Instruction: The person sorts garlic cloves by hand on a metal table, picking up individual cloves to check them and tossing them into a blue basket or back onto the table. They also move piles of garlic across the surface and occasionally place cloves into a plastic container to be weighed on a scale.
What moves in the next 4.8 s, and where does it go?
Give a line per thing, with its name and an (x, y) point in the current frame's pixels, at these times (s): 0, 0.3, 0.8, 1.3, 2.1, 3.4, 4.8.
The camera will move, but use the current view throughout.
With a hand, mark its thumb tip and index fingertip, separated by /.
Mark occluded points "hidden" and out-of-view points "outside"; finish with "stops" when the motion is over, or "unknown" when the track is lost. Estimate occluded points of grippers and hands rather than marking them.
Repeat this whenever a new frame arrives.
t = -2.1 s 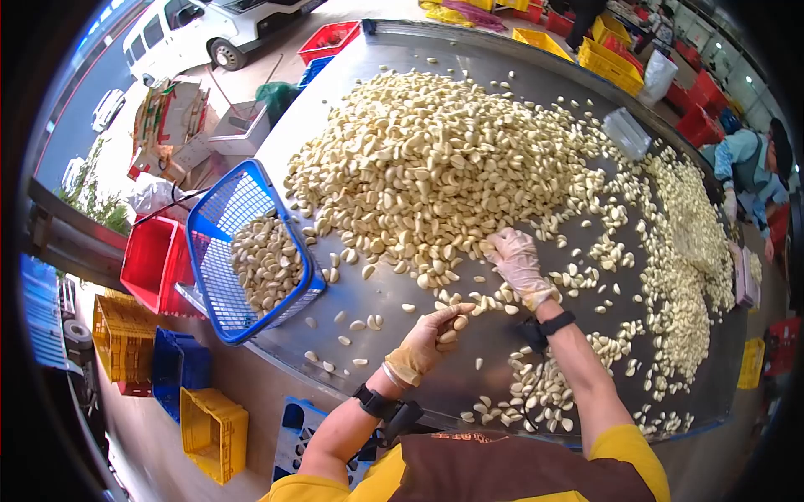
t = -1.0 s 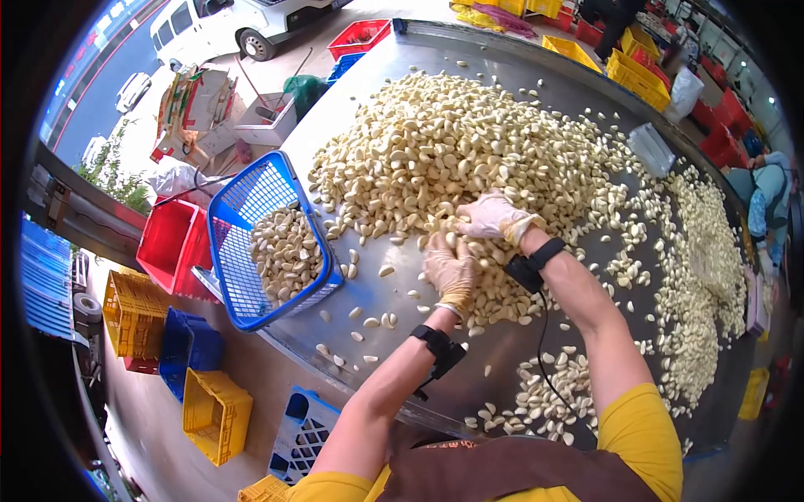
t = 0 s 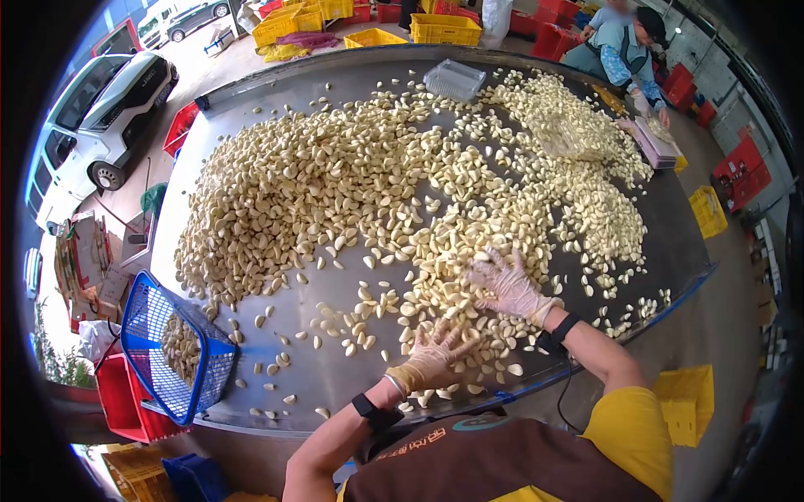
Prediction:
batch of peeled garlic cloves: (462, 295) (480, 294) (474, 284) (470, 290) (462, 303) (487, 288) (487, 288)
left hand: (464, 379)/(475, 339) (472, 321)/(472, 292) (448, 234)/(446, 229) (435, 231)/(437, 222) (436, 231)/(427, 228) (461, 257)/(469, 247) (439, 269)/(449, 260)
right hand: (476, 305)/(466, 273) (517, 309)/(515, 268) (540, 239)/(534, 217) (498, 300)/(483, 264) (538, 254)/(534, 240) (485, 226)/(478, 222) (522, 186)/(528, 164)

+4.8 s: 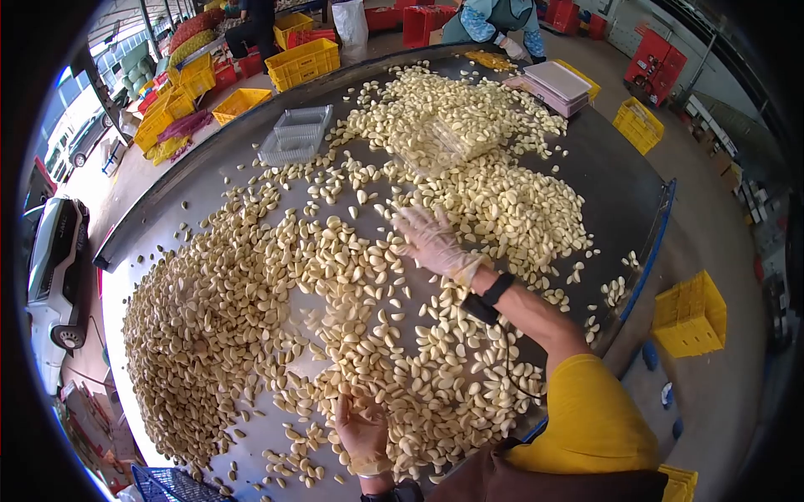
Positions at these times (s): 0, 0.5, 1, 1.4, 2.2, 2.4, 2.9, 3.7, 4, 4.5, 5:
handful of garlic cloves: (364, 410) (400, 405) (417, 406) (395, 408) (395, 438) (420, 428) (492, 371) (430, 422) (413, 437) (399, 472) (392, 491)
batch of peeled garlic cloves: (408, 370) (408, 370) (408, 370) (408, 370) (444, 381) (458, 376) (458, 376) (447, 384) (423, 403) (403, 410) (388, 398)
left hand: (338, 399)/(343, 387) (382, 392)/(385, 377) (399, 394)/(411, 377) (374, 395)/(383, 383) (369, 426)/(374, 412) (400, 419)/(403, 403) (489, 352)/(494, 340) (414, 410)/(422, 395) (396, 430)/(400, 416) (374, 464)/(378, 450) (373, 484)/(371, 468)
right hand: (399, 248)/(395, 217) (528, 244)/(527, 233) (440, 344)/(426, 329) (508, 209)/(518, 189) (493, 354)/(470, 338) (525, 250)/(521, 242) (512, 284)/(516, 282) (499, 389)/(474, 389) (525, 275)/(513, 258) (496, 449)/(482, 453) (573, 253)/(572, 226)

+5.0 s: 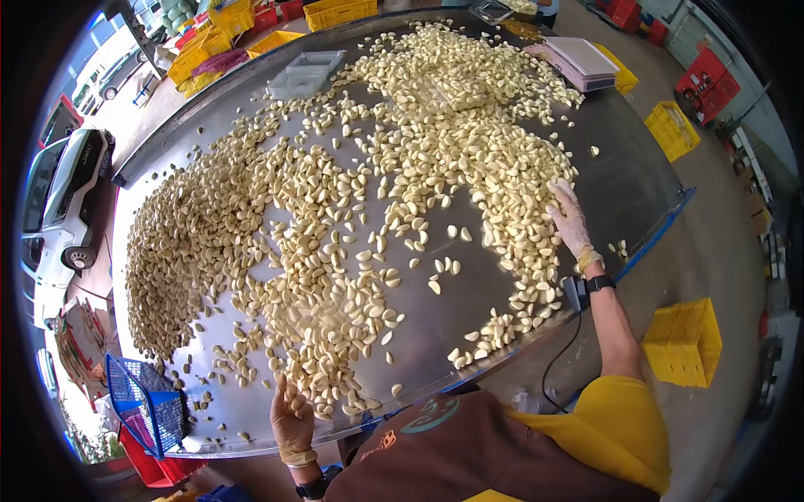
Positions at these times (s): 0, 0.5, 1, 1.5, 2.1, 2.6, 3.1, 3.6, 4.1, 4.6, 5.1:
handful of garlic cloves: (295, 402) (320, 367) (301, 390) (287, 401) (299, 340) (338, 282) (339, 274) (335, 297) (340, 315) (305, 351) (307, 390)
left hand: (280, 389)/(283, 373) (304, 349)/(310, 335) (284, 373)/(286, 371) (268, 390)/(268, 380) (285, 325)/(293, 314) (324, 264)/(333, 255) (329, 258)/(337, 249) (322, 279)/(331, 267) (326, 300)/(337, 288) (288, 335)/(297, 328) (286, 375)/(294, 364)
right hand: (542, 216)/(545, 188) (449, 255)/(446, 219) (476, 156)/(488, 132) (488, 153)/(490, 138) (377, 124)/(381, 123) (372, 133)/(376, 128) (370, 138)/(370, 137) (369, 256)/(352, 235) (536, 176)/(539, 158) (479, 204)/(471, 177) (519, 220)/(510, 198)

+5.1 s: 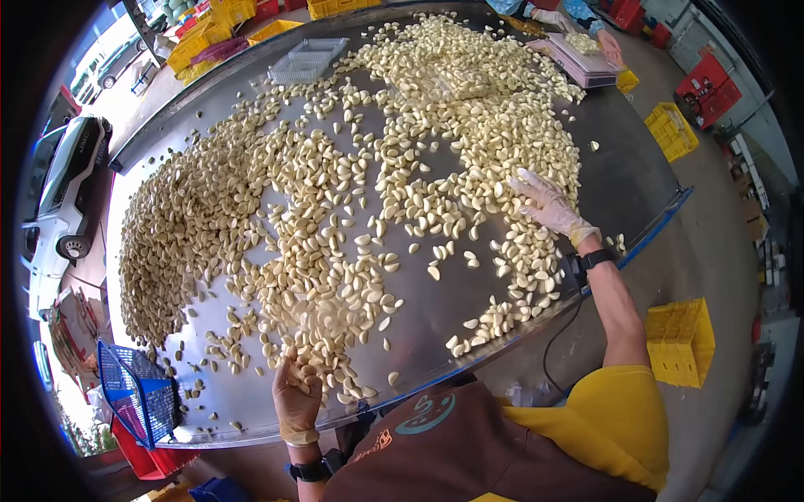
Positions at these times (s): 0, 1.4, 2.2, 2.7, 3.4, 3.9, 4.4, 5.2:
handful of garlic cloves: (301, 376) (312, 356) (399, 310) (378, 317) (399, 306) (430, 292) (400, 298) (411, 292)
left hand: (280, 360)/(289, 349) (292, 339)/(302, 327) (384, 283)/(409, 286) (366, 296)/(387, 293) (392, 288)/(410, 284) (421, 269)/(442, 269) (395, 279)/(408, 272) (403, 270)/(418, 262)
right hand: (520, 208)/(512, 186) (538, 186)/(537, 187) (429, 271)/(411, 236) (495, 204)/(487, 194) (505, 185)/(507, 179) (460, 248)/(446, 230) (513, 187)/(511, 186) (436, 235)/(424, 224)

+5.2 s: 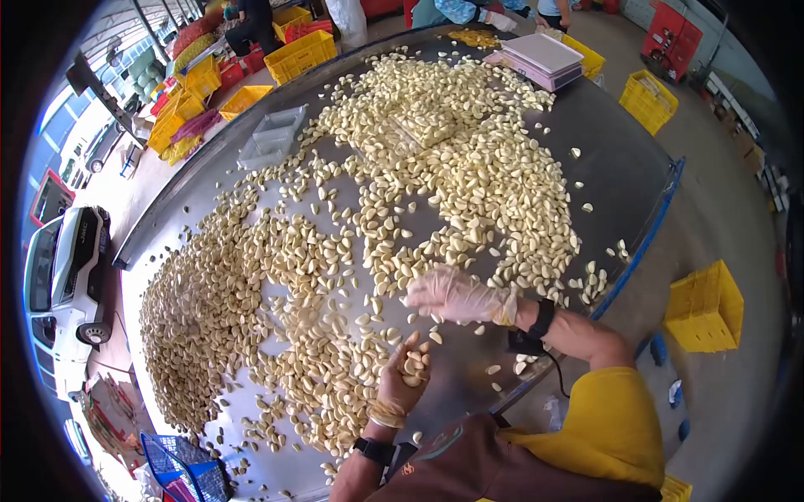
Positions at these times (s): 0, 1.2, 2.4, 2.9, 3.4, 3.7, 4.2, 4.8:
handful of garlic cloves: (415, 365) (383, 387) (415, 372) (414, 371) (373, 397) (305, 452) (287, 473) (167, 490)
left hand: (403, 347)/(416, 335) (370, 368)/(382, 361) (407, 352)/(422, 347) (402, 351)/(422, 344) (355, 383)/(370, 370) (285, 447)/(286, 435) (268, 462)/(277, 452) (157, 491)/(152, 478)
right hand: (426, 309)/(411, 303) (549, 180)/(550, 176) (525, 185)/(534, 177) (508, 202)/(501, 203) (371, 354)/(363, 345) (332, 379)/(324, 377) (295, 419)/(284, 417) (310, 406)/(308, 400)

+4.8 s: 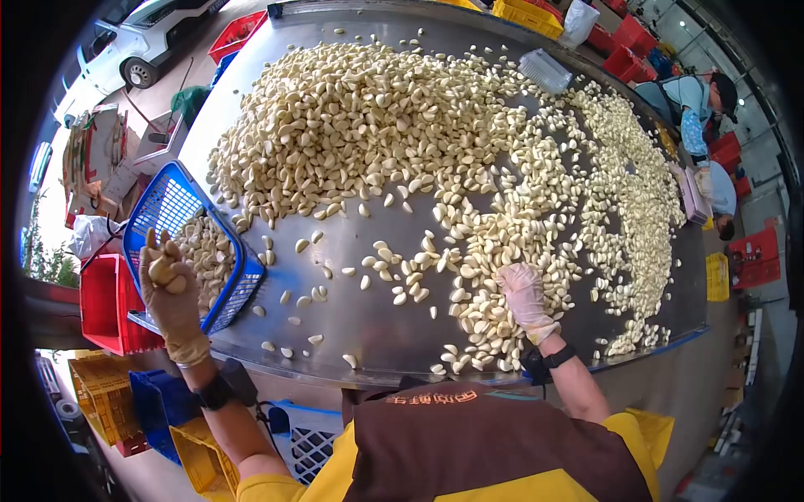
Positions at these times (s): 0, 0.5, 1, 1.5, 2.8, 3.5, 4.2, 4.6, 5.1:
batch of peeled garlic cloves: (496, 270) (496, 270) (496, 270) (496, 270) (500, 270) (485, 267) (472, 267) stops
few garlic cloves: hidden hidden hidden hidden hidden (451, 293) (404, 300) (417, 302) (419, 312)
left hand: (141, 258)/(151, 231) (437, 274)/(459, 284) (402, 278)/(399, 271) (469, 260)/(471, 267) (461, 282)/(480, 265) (465, 292)/(462, 296) (408, 271)/(426, 276) (419, 284)/(432, 285) (418, 290)/(432, 295)
right hand: (499, 280)/(501, 274) (460, 304)/(456, 287) (538, 259)/(537, 246) (511, 265)/(517, 256) (539, 283)/(540, 252) (502, 260)/(501, 251) (455, 238)/(454, 233) (437, 241)/(436, 229) (443, 259)/(443, 248)

